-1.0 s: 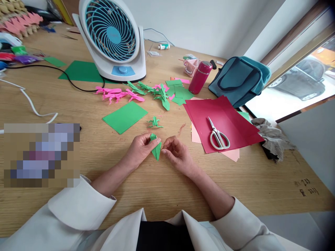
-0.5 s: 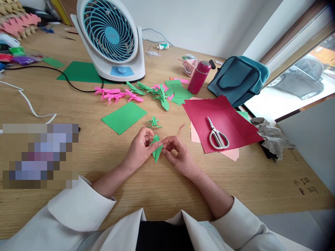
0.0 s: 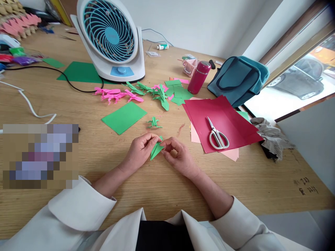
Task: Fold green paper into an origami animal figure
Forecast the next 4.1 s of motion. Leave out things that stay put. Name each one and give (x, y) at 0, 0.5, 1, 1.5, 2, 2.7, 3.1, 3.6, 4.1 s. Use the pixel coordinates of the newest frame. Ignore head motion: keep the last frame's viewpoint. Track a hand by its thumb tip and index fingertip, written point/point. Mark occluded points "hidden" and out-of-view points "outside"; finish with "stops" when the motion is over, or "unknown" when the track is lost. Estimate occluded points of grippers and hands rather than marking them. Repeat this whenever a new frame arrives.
green folded origami paper: (157, 149) (159, 148) (161, 144) (161, 144) (161, 145) (161, 145) (159, 148) (160, 150) (160, 152)
left hand: (159, 138)/(161, 143) (160, 139)/(163, 143) (163, 148)/(162, 144) (165, 147)/(164, 141) (163, 144)/(159, 147) (163, 146)/(159, 149) (163, 146)/(158, 148) (163, 144)/(157, 148) (164, 143)/(160, 147)
right hand: (164, 152)/(162, 148) (166, 147)/(165, 147) (165, 144)/(168, 147) (165, 144)/(169, 143) (164, 145)/(166, 146) (164, 148)/(165, 150) (163, 149)/(164, 152) stops

